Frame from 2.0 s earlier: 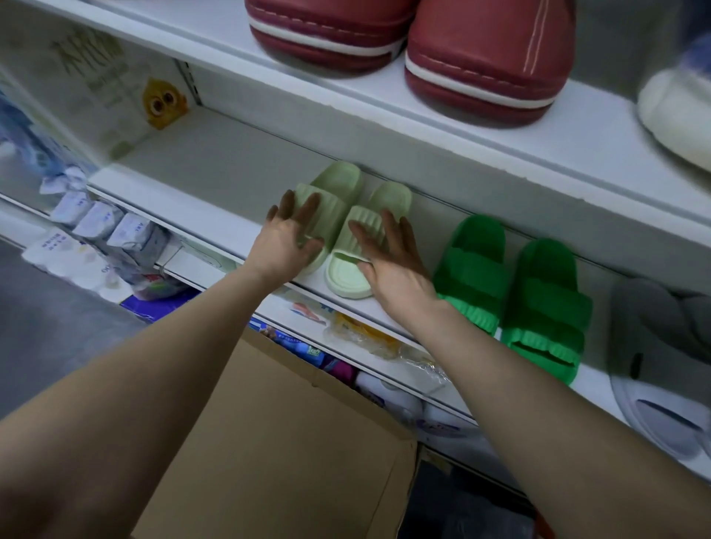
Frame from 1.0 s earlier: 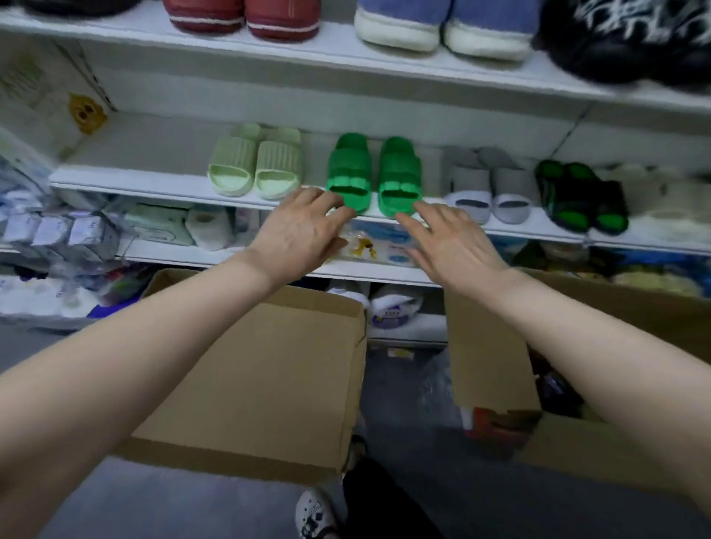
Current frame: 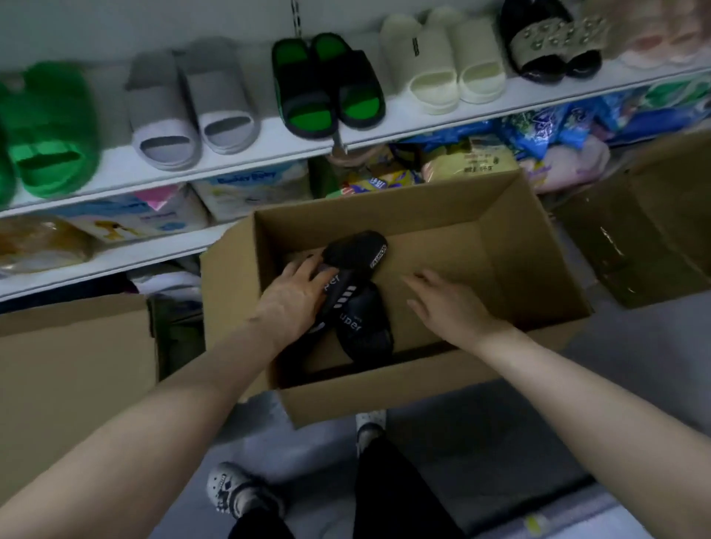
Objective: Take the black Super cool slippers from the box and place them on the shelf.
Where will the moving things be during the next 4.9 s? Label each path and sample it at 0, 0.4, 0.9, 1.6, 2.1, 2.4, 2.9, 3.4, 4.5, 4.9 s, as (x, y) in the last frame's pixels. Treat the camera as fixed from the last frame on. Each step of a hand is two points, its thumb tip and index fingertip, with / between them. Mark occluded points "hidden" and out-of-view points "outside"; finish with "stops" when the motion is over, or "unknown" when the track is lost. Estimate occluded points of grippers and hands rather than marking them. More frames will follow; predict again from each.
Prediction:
black Super slide slipper: (364, 325) (364, 325) (364, 325) (369, 297) (365, 284) (314, 288) outside outside outside outside
black Super slide slipper: (344, 272) (342, 281) (405, 278) (427, 293) (426, 282) (396, 256) (169, 287) outside outside outside
left hand: (326, 296)/(335, 261) (323, 286)/(326, 261) (404, 275)/(405, 260) (370, 320)/(356, 296) (369, 302)/(353, 272) (314, 315)/(289, 273) outside outside outside outside
right hand: (410, 297)/(401, 272) (371, 310)/(363, 291) (446, 242)/(445, 239) (424, 307)/(430, 255) (436, 285)/(432, 234) (402, 274)/(393, 210) (60, 382)/(28, 293) outside outside outside

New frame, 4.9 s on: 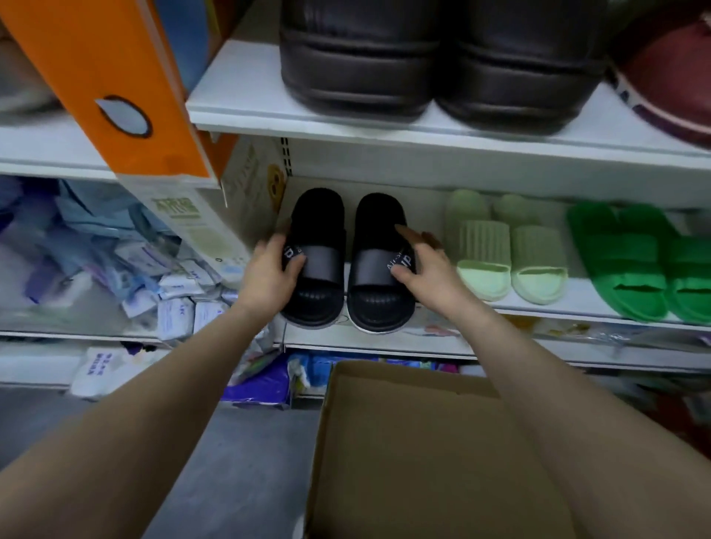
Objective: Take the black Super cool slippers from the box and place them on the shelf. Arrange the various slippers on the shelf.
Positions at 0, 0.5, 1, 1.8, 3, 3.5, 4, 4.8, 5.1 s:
black Super slide slipper: (314, 258) (318, 244) (319, 234) (315, 210) (315, 210) (315, 210) (315, 210) hidden hidden
black Super slide slipper: (380, 262) (377, 249) (371, 238) (370, 214) (370, 214) (370, 214) (370, 214) hidden hidden
left hand: (303, 257)/(287, 236) (323, 261)/(324, 217) (322, 271)/(327, 222) unknown
right hand: (392, 266)/(399, 225) (368, 263)/(364, 220) (390, 266)/(377, 226) unknown

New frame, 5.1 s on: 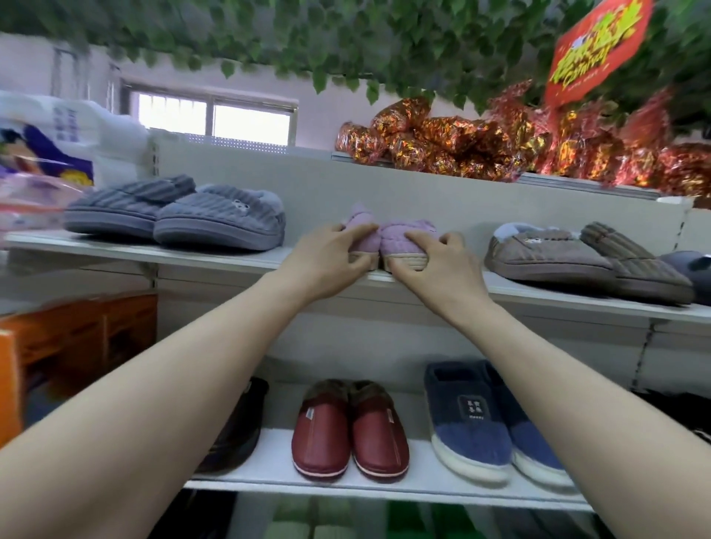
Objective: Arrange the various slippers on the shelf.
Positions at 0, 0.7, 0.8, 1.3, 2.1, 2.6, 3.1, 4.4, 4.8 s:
purple plush slipper: (361, 239) (334, 237) stops
purple plush slipper: (407, 244) (421, 248) stops
brown ribbed plush slipper: (548, 258) (548, 258) (548, 258) (547, 253) (542, 251) (553, 254) (580, 269) stops
brown ribbed plush slipper: (635, 267) (635, 267) (635, 267) (626, 263) (588, 259) (588, 256) (584, 261) stops
left hand: (371, 255)/(379, 223) (406, 246)/(404, 216) (457, 245)/(456, 208) (646, 288)/(602, 251) (593, 284)/(567, 250) (598, 284)/(565, 253) outside outside (697, 264)/(673, 225)
right hand: (391, 256)/(406, 230) (454, 256)/(464, 229) (524, 263)/(531, 232) (642, 288)/(649, 249) (609, 285)/(608, 250) (615, 286)/(613, 249) outside outside outside

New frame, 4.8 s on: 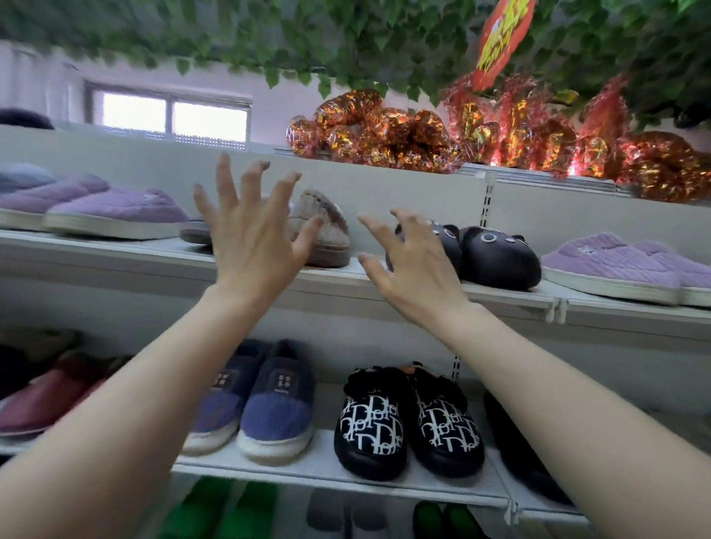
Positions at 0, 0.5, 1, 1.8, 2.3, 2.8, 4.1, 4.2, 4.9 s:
brown ribbed plush slipper: (198, 231) (245, 222) (233, 228) hidden hidden hidden hidden hidden hidden
brown ribbed plush slipper: (320, 230) (306, 229) (316, 226) (316, 226) (316, 226) hidden hidden hidden hidden
lilac quilted plush slipper: (609, 269) (609, 269) (609, 269) (623, 263) (621, 265) (621, 266) (710, 281) (710, 281) hidden
lilac quilted plush slipper: (683, 275) (683, 275) (683, 275) (670, 272) (626, 267) (629, 267) (533, 256) stops
left hand: (313, 219)/(291, 179) (240, 234)/(246, 213) (342, 225)/(341, 200) (700, 297)/(662, 259) (650, 288)/(624, 254) (651, 285)/(616, 251) outside outside outside
right hand: (365, 254)/(366, 215) (299, 253)/(300, 219) (409, 246)/(404, 211) (704, 289)/(697, 258) (667, 287)/(661, 256) outside/(707, 258) outside outside outside

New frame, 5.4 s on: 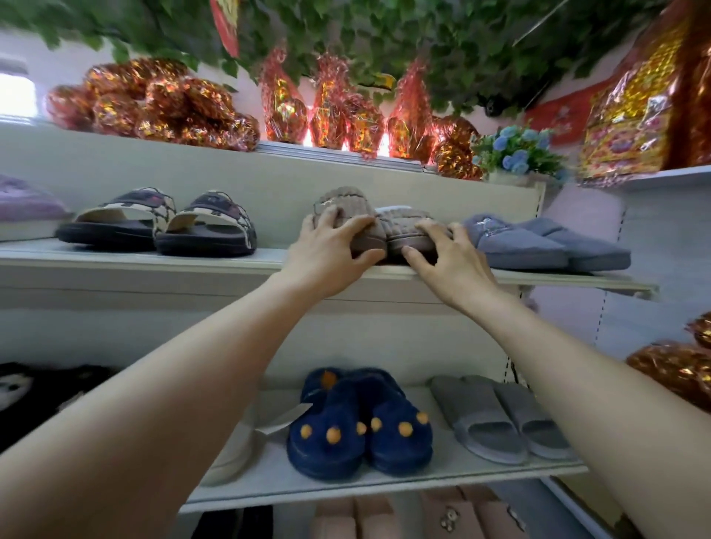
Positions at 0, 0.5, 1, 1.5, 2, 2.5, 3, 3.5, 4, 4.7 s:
gray-brown ribbed plush slipper: (405, 231) (408, 233) (424, 239) stops
slate blue plush slipper: (511, 244) (511, 244) (511, 244) (495, 236) (505, 240) (517, 249) (517, 249) (517, 249) (517, 249) hidden
slate blue plush slipper: (580, 247) (580, 247) (580, 247) (578, 244) (568, 244) (593, 257) (593, 257) (593, 257) (593, 257) hidden
left hand: (382, 249)/(370, 214) (383, 248)/(368, 215) (401, 248)/(390, 209) (587, 259)/(563, 227) (565, 263)/(546, 240) (563, 339)/(571, 316) (516, 457)/(496, 435) (510, 465)/(501, 446) (473, 442)/(474, 420) (335, 469)/(323, 422)
right hand: (405, 248)/(417, 224) (410, 254)/(427, 231) (455, 245)/(461, 214) (587, 251)/(592, 221) (582, 256)/(585, 233) (608, 322)/(603, 293) (535, 442)/(531, 413) (536, 446)/(541, 413) (514, 432)/(510, 397) (370, 462)/(388, 413)

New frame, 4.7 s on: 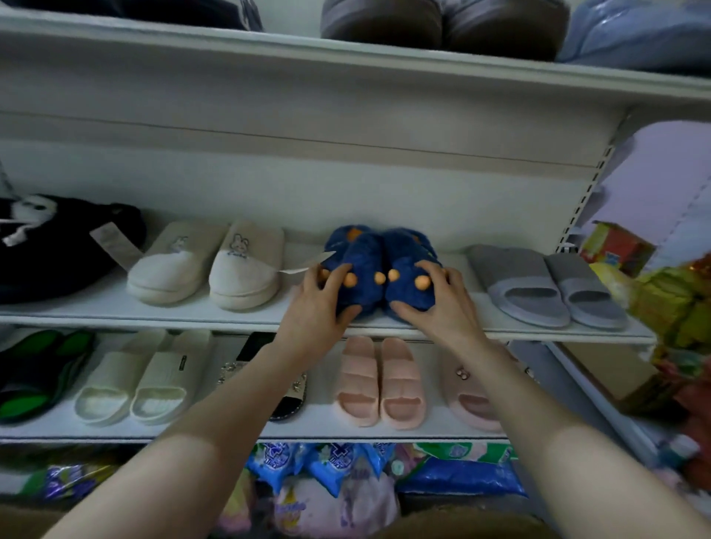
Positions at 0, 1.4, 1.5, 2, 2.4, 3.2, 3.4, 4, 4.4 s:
white bunny slipper: (247, 264) (225, 258) (226, 259) (232, 263) (232, 263) (232, 263) (232, 263) (232, 263) hidden
black plush slipper with doll: (56, 247) (56, 247) (56, 247) (56, 247) (56, 247) (24, 234) (22, 235) outside outside
left hand: (357, 310)/(346, 267) (177, 286)/(163, 242) (176, 287)/(164, 244) (145, 290)/(150, 253) outside outside outside outside outside
right hand: (392, 308)/(417, 266) (203, 286)/(219, 243) (204, 287)/(219, 244) (191, 261)/(213, 231) outside/(4, 222) outside/(11, 225) outside/(15, 227) outside outside

